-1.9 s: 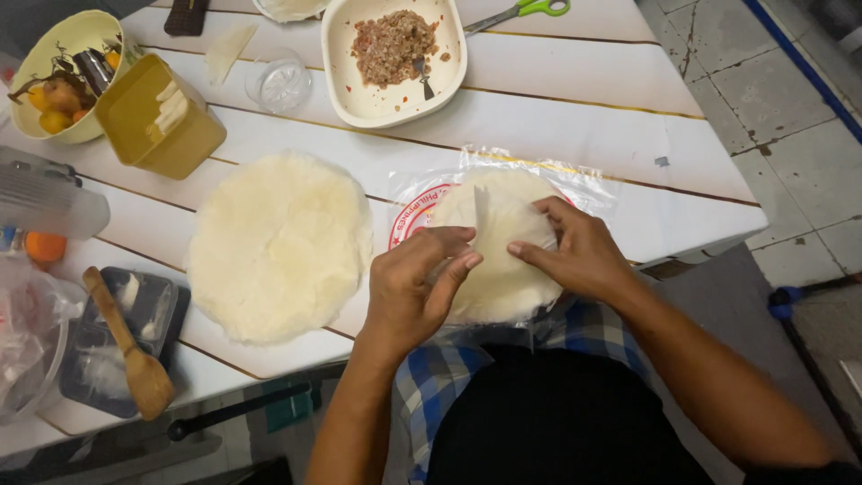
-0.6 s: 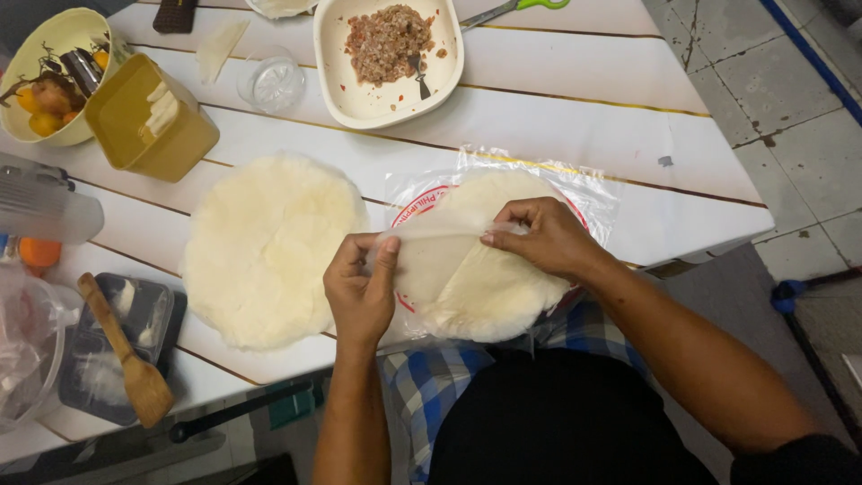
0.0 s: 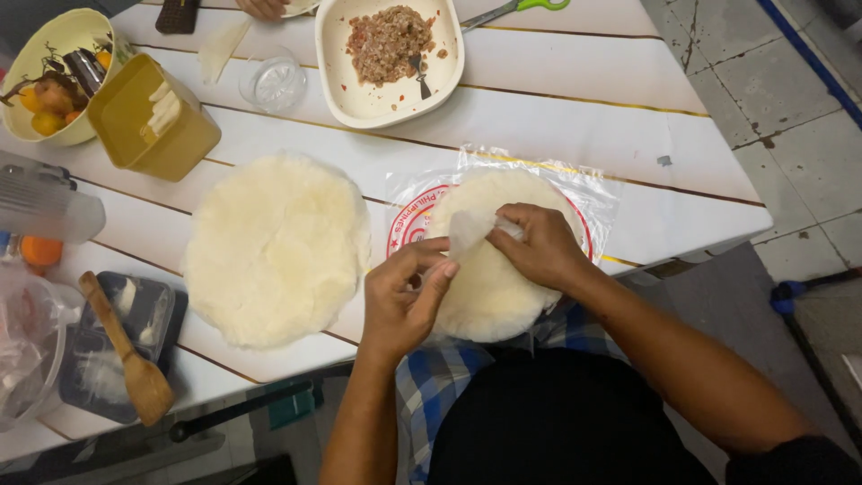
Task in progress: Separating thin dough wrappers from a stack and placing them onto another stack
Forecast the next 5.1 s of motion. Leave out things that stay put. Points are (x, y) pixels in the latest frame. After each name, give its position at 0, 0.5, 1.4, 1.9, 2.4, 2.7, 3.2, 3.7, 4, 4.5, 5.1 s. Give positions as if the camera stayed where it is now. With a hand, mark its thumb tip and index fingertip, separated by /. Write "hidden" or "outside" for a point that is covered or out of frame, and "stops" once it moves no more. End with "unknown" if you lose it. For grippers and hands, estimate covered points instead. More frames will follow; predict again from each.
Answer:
thin round dough wrapper: (482, 256) (471, 266) (466, 264) (475, 259) (475, 290) (479, 287) (470, 285) (468, 282) (466, 267) (472, 229) (487, 175)
left hand: (454, 264)/(448, 267) (392, 250)/(393, 255) (387, 238)/(382, 232) (427, 245)/(430, 240) (464, 266)/(475, 257) (460, 302)/(453, 263) (434, 269)/(438, 262) (461, 311)/(458, 300) (470, 317)/(464, 300) stops
right hand: (491, 232)/(489, 227) (494, 227)/(487, 229) (494, 227)/(490, 231) (500, 242)/(497, 198) (466, 276)/(456, 242) (482, 260)/(490, 252) (466, 278)/(461, 241) (446, 256)/(454, 249) (452, 230)/(455, 222) (476, 195)/(475, 194) (509, 124)/(545, 146)

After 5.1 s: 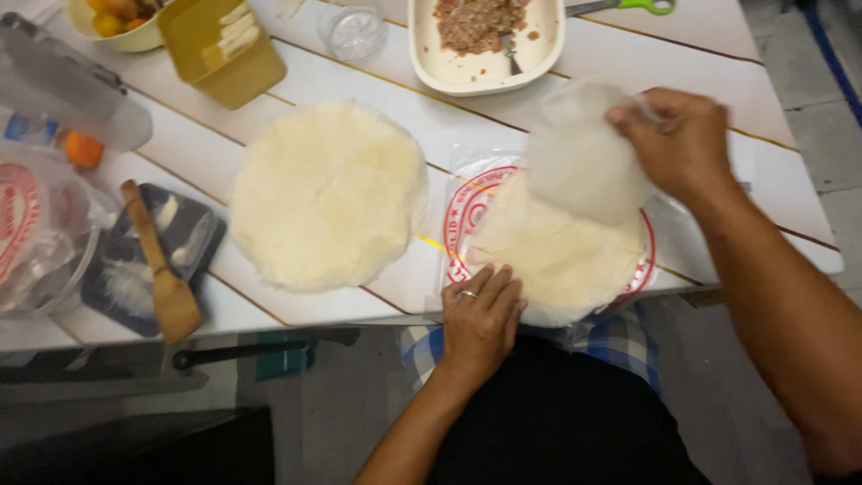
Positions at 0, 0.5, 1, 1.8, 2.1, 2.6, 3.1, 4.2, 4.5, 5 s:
thin round dough wrapper: (587, 155) (554, 198) (439, 244) (323, 190) (333, 199) (336, 197) (318, 191) stops
left hand: (521, 299)/(520, 285) (492, 287)/(458, 245) (388, 270)/(383, 266) (159, 118)/(131, 101) (168, 239)/(148, 225) (261, 292)/(259, 282) (351, 314)/(349, 297) (504, 324)/(500, 315) (503, 314)/(504, 312) (508, 305)/(506, 309)
right hand: (611, 110)/(646, 139) (550, 189)/(552, 177) (424, 228)/(425, 236) (339, 124)/(342, 124) (341, 116)/(346, 113) (342, 114)/(356, 106) (433, 157)/(432, 129) (591, 300)/(589, 256) (579, 297)/(581, 257) (567, 318)/(571, 283)

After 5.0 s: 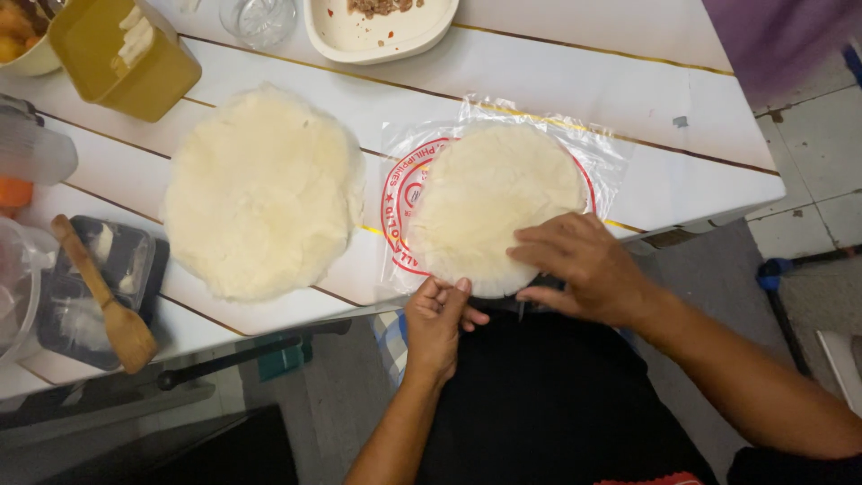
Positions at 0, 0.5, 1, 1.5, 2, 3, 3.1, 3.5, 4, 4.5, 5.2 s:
thin round dough wrapper: (496, 212) (496, 204) (499, 201) (497, 202) (495, 204) (494, 218) (493, 218) (491, 220) (493, 228) (483, 240) (521, 241)
left hand: (463, 284)/(462, 288) (462, 285)/(464, 277) (455, 267)/(446, 248) (459, 274)/(457, 278) (452, 276)/(454, 280) (453, 281)/(458, 280) (452, 277)/(455, 274) (445, 276)/(448, 268) (472, 293)/(466, 292) (501, 298)/(490, 299) (434, 257)/(407, 230)
right hand: (514, 292)/(513, 256) (514, 254)/(509, 252) (511, 255)/(505, 251) (479, 280)/(473, 272) (509, 282)/(505, 266) (551, 283)/(553, 257) (553, 276)/(555, 251) (570, 283)/(568, 259) (534, 288)/(535, 258) (476, 282)/(472, 240) (520, 228)/(506, 212)

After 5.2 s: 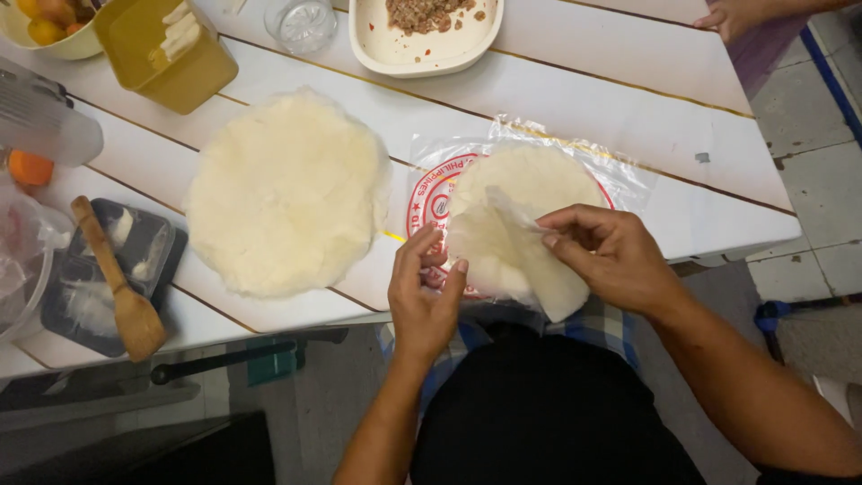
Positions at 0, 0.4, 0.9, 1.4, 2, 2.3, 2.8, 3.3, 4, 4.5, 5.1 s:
thin round dough wrapper: (482, 253) (494, 253) (524, 255) (503, 243) (465, 233) (447, 230) (434, 234) (386, 260) (284, 189) stops
thin round dough wrapper: (541, 259) (552, 258) (571, 237) (571, 249) (578, 229) (585, 209) (595, 204) (636, 225) (612, 243) (579, 241) (562, 238)
left hand: (464, 264)/(440, 236) (487, 237)/(477, 237) (540, 237)/(530, 235) (481, 224)/(479, 229) (424, 206)/(422, 209) (396, 206)/(396, 214) (379, 216)/(379, 227) (355, 236)/(357, 246) (248, 118)/(253, 135) (251, 131)/(236, 132) (241, 131)/(217, 120)
right hand: (550, 244)/(537, 228) (572, 244)/(562, 226) (575, 232)/(574, 215) (578, 221)/(580, 223) (602, 198)/(603, 203) (627, 186)/(627, 196) (650, 184)/(655, 198) (667, 196)/(673, 204) (641, 224)/(648, 222) (599, 231)/(604, 234) (587, 228)/(590, 232)

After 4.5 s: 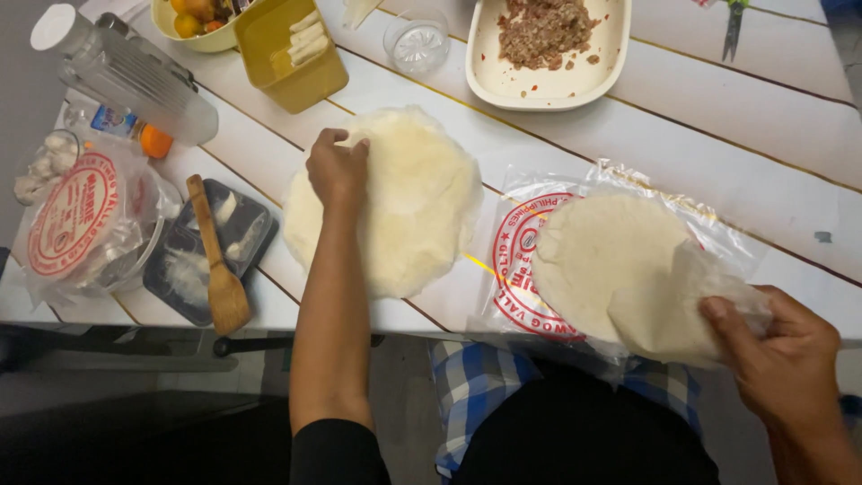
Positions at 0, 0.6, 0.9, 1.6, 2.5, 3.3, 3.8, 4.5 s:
thin round dough wrapper: (684, 304) (668, 299) (670, 302) (654, 305) (703, 288) (596, 304) (609, 298) (609, 296)
left hand: (363, 142)/(348, 141) (354, 141)/(335, 129) (360, 154)/(345, 143) (594, 276)/(595, 245) (646, 318)/(638, 273) (568, 295)/(579, 280) (567, 273)/(578, 254) (555, 259)/(564, 243)
right hand: (711, 299)/(714, 302) (699, 295)/(700, 299) (694, 293)/(695, 299) (695, 273)/(690, 281) (717, 276)/(708, 260) (666, 299)/(674, 255) (686, 297)/(639, 272) (701, 296)/(654, 276)

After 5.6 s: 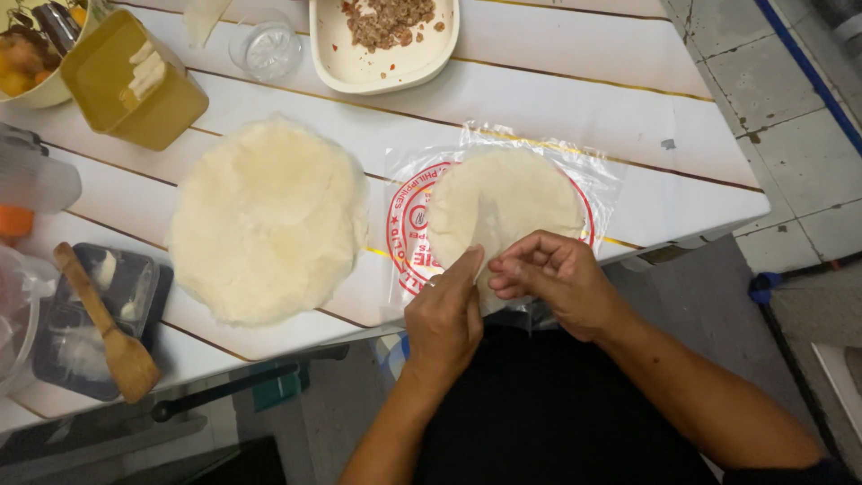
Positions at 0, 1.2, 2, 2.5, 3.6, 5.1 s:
left hand: (472, 278)/(481, 253) (490, 281)/(479, 249) (497, 286)/(486, 265) (495, 288)/(485, 267) (473, 292)/(464, 264) (493, 306)/(473, 276)
right hand: (506, 261)/(501, 259) (505, 291)/(501, 260) (503, 280)/(500, 271) (498, 280)/(497, 277) (497, 295)/(495, 294) (496, 295)/(504, 292)

